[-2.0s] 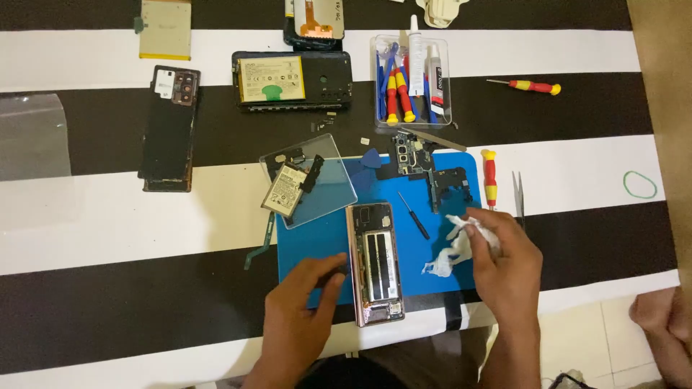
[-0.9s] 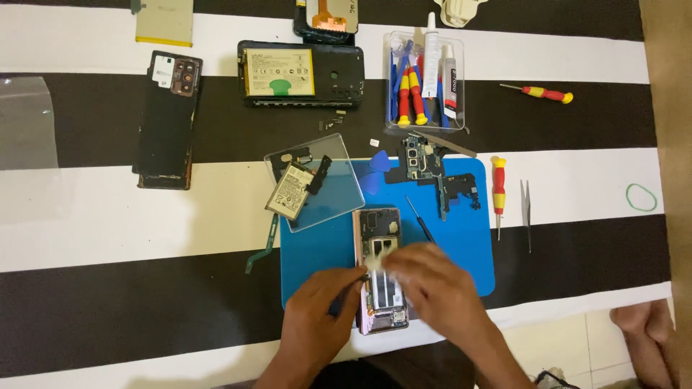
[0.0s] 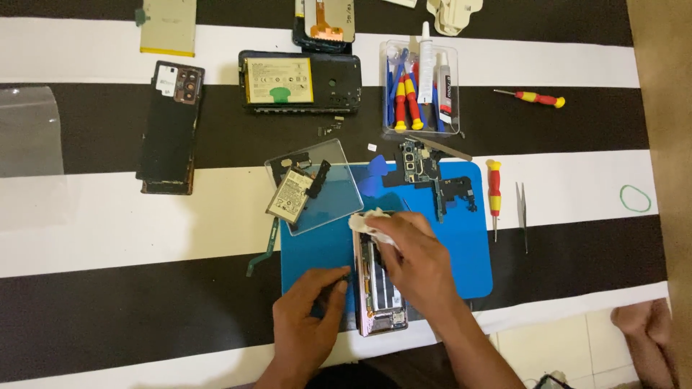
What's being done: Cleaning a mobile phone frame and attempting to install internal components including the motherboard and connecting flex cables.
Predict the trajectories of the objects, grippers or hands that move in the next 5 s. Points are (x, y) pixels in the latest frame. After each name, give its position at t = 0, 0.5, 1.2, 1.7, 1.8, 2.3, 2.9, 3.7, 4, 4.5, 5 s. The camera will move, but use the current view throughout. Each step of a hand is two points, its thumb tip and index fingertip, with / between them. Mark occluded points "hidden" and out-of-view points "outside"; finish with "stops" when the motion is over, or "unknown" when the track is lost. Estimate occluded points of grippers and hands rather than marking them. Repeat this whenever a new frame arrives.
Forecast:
crumpled white tissue: (369, 225) (365, 279) (364, 254) (352, 218) (352, 221) (370, 241) (348, 218) (356, 224) (355, 238) (355, 246) (356, 226)
left hand: (343, 286)/(346, 270) (342, 284)/(342, 266) (339, 283)/(343, 268) (400, 345)/(407, 334) (398, 338)/(408, 332) (404, 352)/(413, 345) (400, 349)/(406, 345) stops
right hand: (378, 241)/(370, 220) (377, 302)/(366, 282) (368, 277)/(358, 257) (357, 239)/(352, 220) (352, 247)/(350, 230) (379, 262)/(367, 243) (358, 236)/(352, 218) (365, 242)/(354, 227) (364, 257)/(356, 239) (363, 262)/(357, 250) (363, 242)/(356, 227)

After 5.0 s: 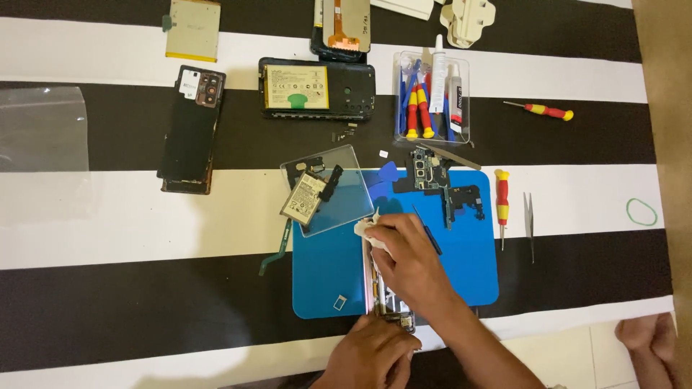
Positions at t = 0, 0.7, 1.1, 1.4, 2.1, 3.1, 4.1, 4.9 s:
crumpled white tissue: (368, 230) (447, 247) (389, 238) (374, 245) (381, 245) (483, 258) (499, 245) (499, 245)
left hand: (407, 351)/(414, 349) (411, 359)/(419, 344) (389, 352)/(403, 342) (365, 310)/(373, 302) (355, 305)/(362, 295) (357, 293)/(360, 273) (373, 286)/(365, 240) (371, 283)/(363, 237)
right hand: (373, 246)/(367, 231) (450, 231)/(446, 221) (387, 245)/(380, 229) (391, 262)/(370, 251) (386, 254)/(377, 237) (487, 246)/(485, 230) (422, 241)/(403, 229) (384, 229)/(379, 220)

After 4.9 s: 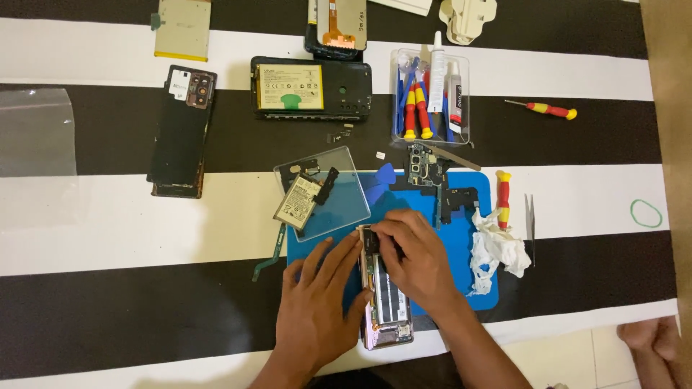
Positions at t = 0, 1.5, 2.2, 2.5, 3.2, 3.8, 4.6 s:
right hand: (380, 234)/(374, 225) (391, 238)/(369, 234) (399, 243)/(372, 238) (398, 243)/(370, 234) (400, 243)/(371, 236) (391, 245)/(370, 242) (399, 246)/(373, 249)

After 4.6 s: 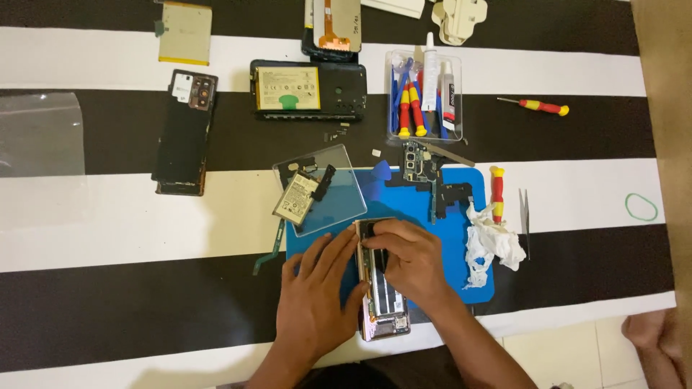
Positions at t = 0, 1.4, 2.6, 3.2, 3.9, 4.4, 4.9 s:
right hand: (393, 240)/(367, 242) (380, 249)/(371, 263) (388, 239)/(368, 241) (394, 241)/(365, 240) (391, 238)/(368, 241) (388, 231)/(365, 231) (390, 230)/(365, 229)

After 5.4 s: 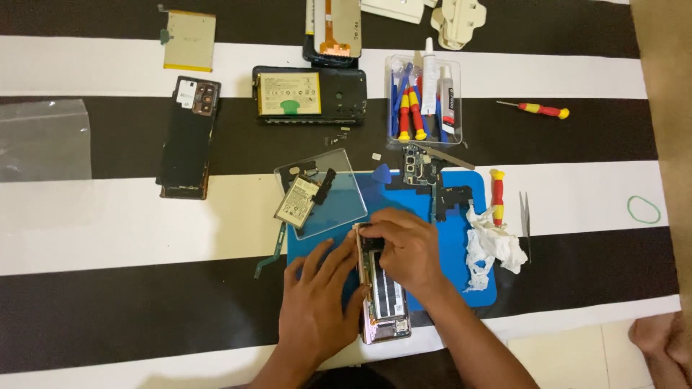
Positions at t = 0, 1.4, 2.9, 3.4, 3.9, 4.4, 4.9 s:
small black screwdriver: hidden hidden hidden (375, 264) (419, 265) (464, 265) (509, 265)
left hand: (363, 287)/(359, 253) (363, 285)/(358, 253) (363, 288)/(357, 253) (363, 286)/(355, 253) (363, 289)/(355, 251) (362, 290)/(351, 249) (314, 286)/(316, 266)
right hand: (391, 228)/(364, 232) (387, 236)/(365, 241) (374, 241)/(368, 229) (365, 243)/(371, 256) (395, 241)/(392, 239) (497, 232)/(501, 226) (497, 273)/(502, 261)

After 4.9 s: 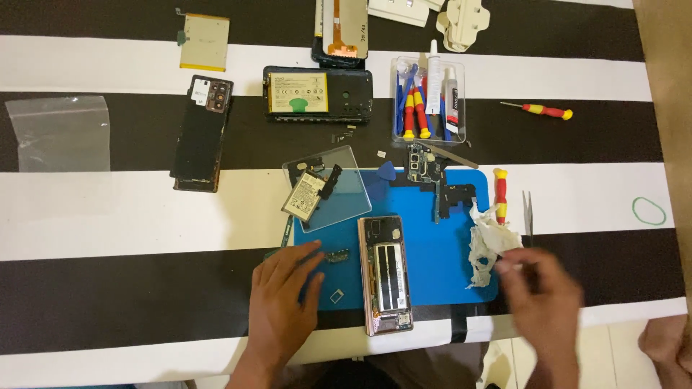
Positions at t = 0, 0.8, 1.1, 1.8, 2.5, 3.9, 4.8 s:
small black screwdriver: (512, 263) (434, 251) stops
small green circuit board: (337, 256) (340, 256) (338, 257) (397, 282) (425, 225) hidden hidden
small silver phone battery: (304, 196) (304, 196) (304, 196) (304, 196) (309, 195) (328, 252) (331, 256)
left hand: (321, 275)/(322, 256) (334, 267)/(334, 255) (333, 268)/(332, 256) (393, 292)/(390, 275) (320, 211)/(293, 177) (332, 273)/(315, 235) (330, 271)/(322, 244)
right hand: (500, 269)/(505, 257) (435, 263)/(438, 237) (434, 263)/(437, 237) (406, 300)/(412, 265) (431, 242)/(437, 224) (355, 189)/(329, 188) (347, 190)/(342, 188)

